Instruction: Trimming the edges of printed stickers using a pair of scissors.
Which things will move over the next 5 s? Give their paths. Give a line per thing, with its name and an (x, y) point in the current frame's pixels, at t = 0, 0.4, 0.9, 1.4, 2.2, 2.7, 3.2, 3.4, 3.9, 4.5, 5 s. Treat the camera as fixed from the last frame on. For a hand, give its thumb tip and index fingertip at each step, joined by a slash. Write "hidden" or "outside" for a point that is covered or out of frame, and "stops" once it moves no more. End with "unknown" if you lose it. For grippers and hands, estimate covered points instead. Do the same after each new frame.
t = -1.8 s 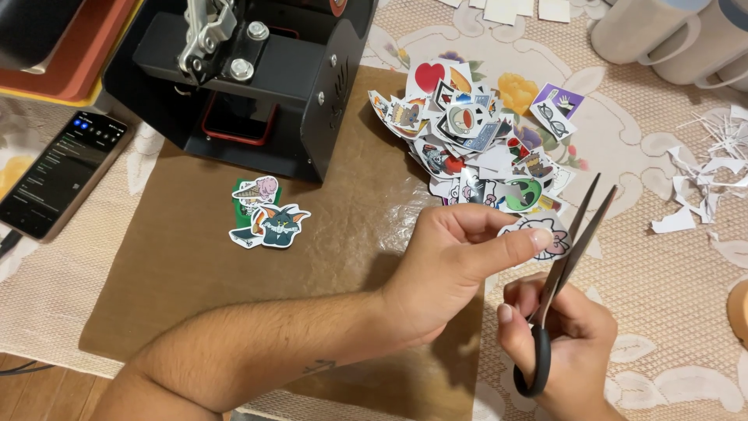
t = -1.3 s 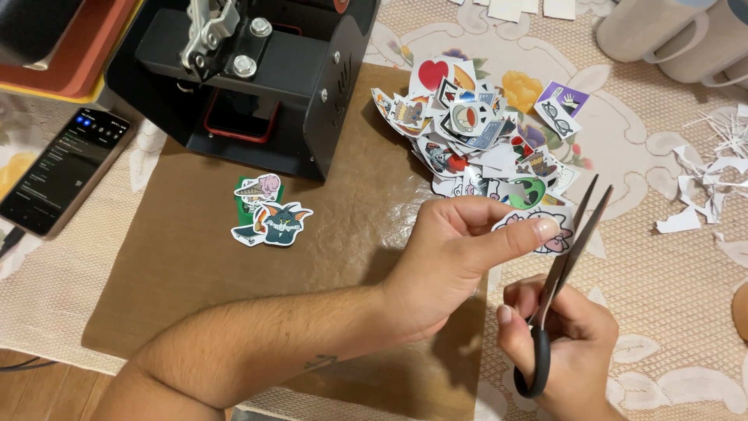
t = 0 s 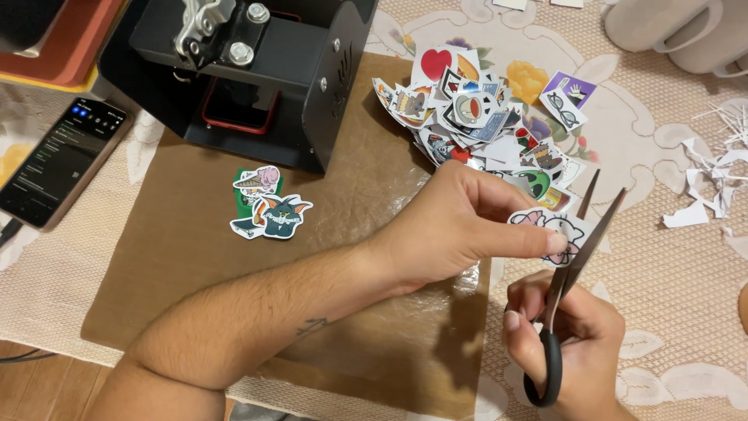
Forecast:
black-handled scissors: (557, 292) (557, 294) (564, 296) (566, 297) (701, 267) (558, 292) (560, 287) (560, 286) (559, 288) stops
pink and white Hello Kitty sticker: (549, 236) (550, 243) (555, 251) (554, 257) (550, 239) (556, 227) (558, 237) (557, 236) (555, 234) (555, 241) (557, 245)
left hand: (562, 247)/(559, 239) (561, 255)/(557, 247) (563, 258)/(557, 246) (563, 273)/(539, 270) (559, 256)/(565, 229) (570, 236)/(537, 260) (572, 241)/(544, 271) (572, 241)/(542, 271) (572, 241)/(557, 261) (571, 253)/(558, 266) (575, 252)/(557, 274)
right hand: (510, 311)/(530, 324) (510, 312)/(530, 320) (516, 312)/(537, 325) (520, 309)/(540, 324) (734, 240)/(721, 245) (507, 313)/(524, 318) (509, 305)/(529, 320) (508, 303)/(533, 322) (511, 309)/(526, 318) (510, 312)/(530, 322) (516, 311)/(535, 323)

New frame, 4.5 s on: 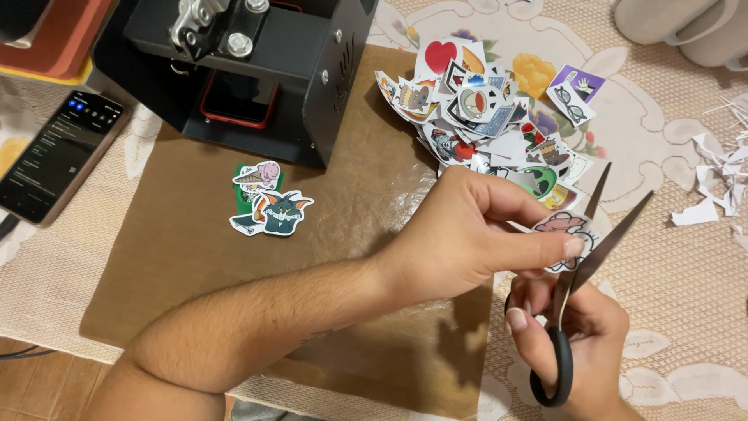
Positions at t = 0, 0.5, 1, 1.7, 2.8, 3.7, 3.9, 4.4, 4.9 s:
black-handled scissors: (565, 290) (570, 290) (580, 294) (584, 293) (563, 292) (570, 290) stops
pink and white Hello Kitty sticker: (565, 241) (566, 245) (571, 262) (572, 258) (563, 220) (564, 241) stops
left hand: (581, 253)/(567, 266) (585, 252)/(566, 275) (581, 270)/(565, 282) (577, 267)/(571, 262) (570, 223)/(575, 205) (569, 246)/(572, 230) (568, 246)/(571, 231) (569, 243)/(571, 232) (571, 241)/(567, 235)
right hand: (515, 312)/(535, 322) (520, 310)/(541, 323) (530, 310)/(546, 320) (533, 306)/(553, 329) (514, 312)/(536, 326) (521, 310)/(544, 323) (522, 308)/(544, 323) (519, 308)/(540, 318) (521, 304)/(540, 319)

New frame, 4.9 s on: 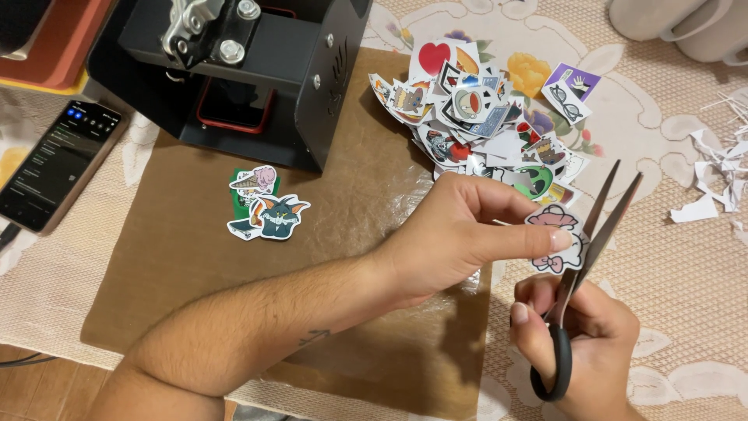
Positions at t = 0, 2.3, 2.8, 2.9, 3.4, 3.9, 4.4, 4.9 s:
black-handled scissors: (566, 288) hidden hidden hidden (469, 269) (387, 248) (320, 203) (336, 217)
pink and white Hello Kitty sticker: (556, 240) hidden (266, 216) (260, 210) stops
left hand: (565, 242)/(561, 237) (382, 241)/(386, 241) (257, 213)/(253, 206) (261, 209)/(244, 187) (452, 301)/(464, 283) (396, 242)/(394, 260) (335, 185)/(350, 194) (351, 199)/(359, 211)

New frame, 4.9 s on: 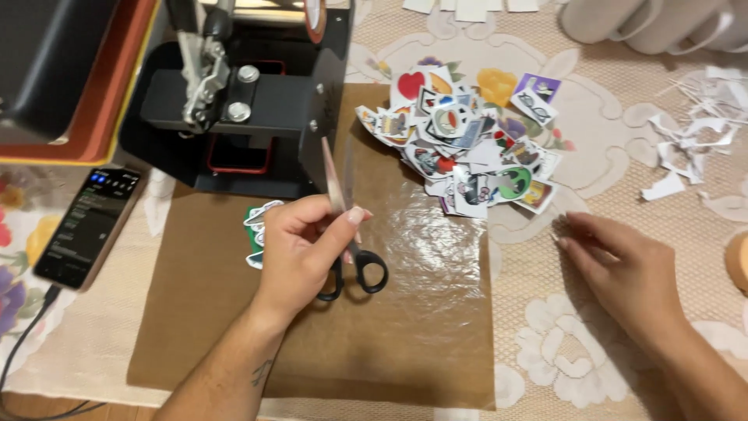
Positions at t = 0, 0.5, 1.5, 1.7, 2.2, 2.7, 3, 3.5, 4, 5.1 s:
black-handled scissors: (347, 229) (348, 229) (345, 228) (347, 232) (358, 239) (425, 280) (497, 259) (706, 183) (649, 187) (660, 202)
yellow and red rectangular sticker: (535, 195) (535, 195) (535, 195) (535, 195) (535, 195) (535, 195) (535, 195) (526, 203) (517, 210) (563, 233)
thin white paper scrap: (555, 237) (547, 235) (551, 231) (553, 223) (564, 184) hidden hidden hidden hidden hidden
left hand: (358, 212)/(366, 221) (359, 214)/(367, 220) (359, 214)/(366, 218) (361, 216)/(368, 221) (374, 222)/(373, 239) (424, 260)/(430, 257) (501, 233)/(515, 246) (535, 187)/(546, 192) (510, 213)/(524, 209) (567, 253)/(562, 232)
right hand: (565, 245)/(569, 218) (551, 246)/(552, 233) (548, 241)/(560, 233) (555, 229)/(560, 232) (589, 193)/(583, 181) (475, 307)/(432, 283) (511, 314)/(487, 260) (683, 211)/(683, 180) (617, 221)/(627, 193) (590, 224)/(614, 215)

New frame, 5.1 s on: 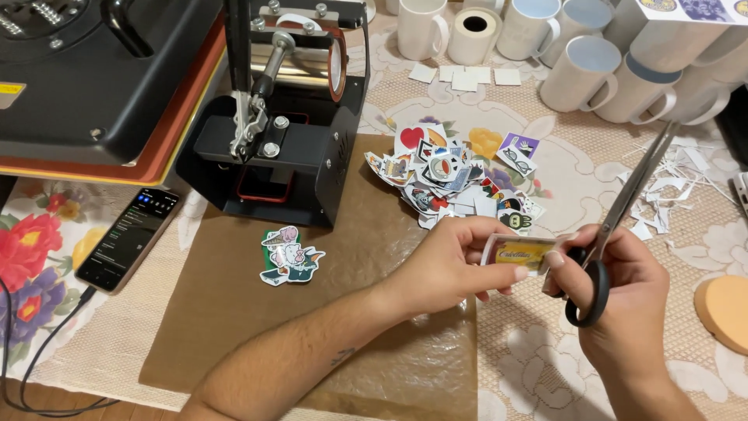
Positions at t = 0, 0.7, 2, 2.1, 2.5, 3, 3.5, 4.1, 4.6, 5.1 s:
black-handled scissors: (604, 236) (554, 292) (547, 298) (547, 298) (544, 301) (543, 299) (552, 304) (564, 306) (564, 301) (553, 300)
yellow and red rectangular sticker: (521, 255) (530, 249) (522, 243) (523, 244) (520, 246) (521, 246) (525, 261) (532, 277) (528, 257) (516, 235)
left hand: (527, 273)/(524, 257) (543, 251)/(533, 265) (534, 248)/(538, 255) (535, 248)/(542, 243) (533, 251)/(541, 237) (535, 251)/(542, 233) (541, 266)/(545, 268) (542, 283)/(551, 266) (538, 266)/(537, 265) (528, 240)/(509, 248)
right hand: (551, 253)/(570, 247) (508, 320)/(516, 310) (504, 320)/(518, 324) (503, 321)/(517, 325) (503, 320)/(518, 330) (502, 320)/(516, 330) (512, 318)/(526, 330) (523, 319)/(525, 308) (523, 316)/(535, 330) (513, 318)/(533, 331)

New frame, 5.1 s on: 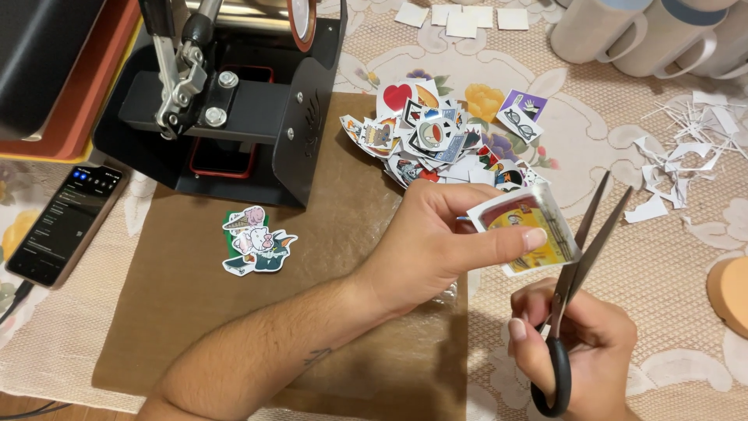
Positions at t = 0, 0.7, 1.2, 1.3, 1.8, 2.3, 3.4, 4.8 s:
black-handled scissors: (561, 299) (551, 298) (555, 296) (555, 296) (557, 296) (552, 297) stops
left hand: (541, 240)/(516, 249) (542, 246)/(535, 253) (547, 251)/(522, 289) (547, 252)/(521, 290) (551, 254)/(528, 285) (548, 243)/(550, 246) (544, 235)/(549, 222) (546, 238)/(546, 253)
right hand: (513, 321)/(535, 334) (506, 322)/(523, 332) (506, 317)/(520, 327) (506, 318)/(520, 326) (509, 316)/(527, 324) (504, 320)/(524, 331) (500, 318)/(519, 332) (501, 315)/(518, 329)

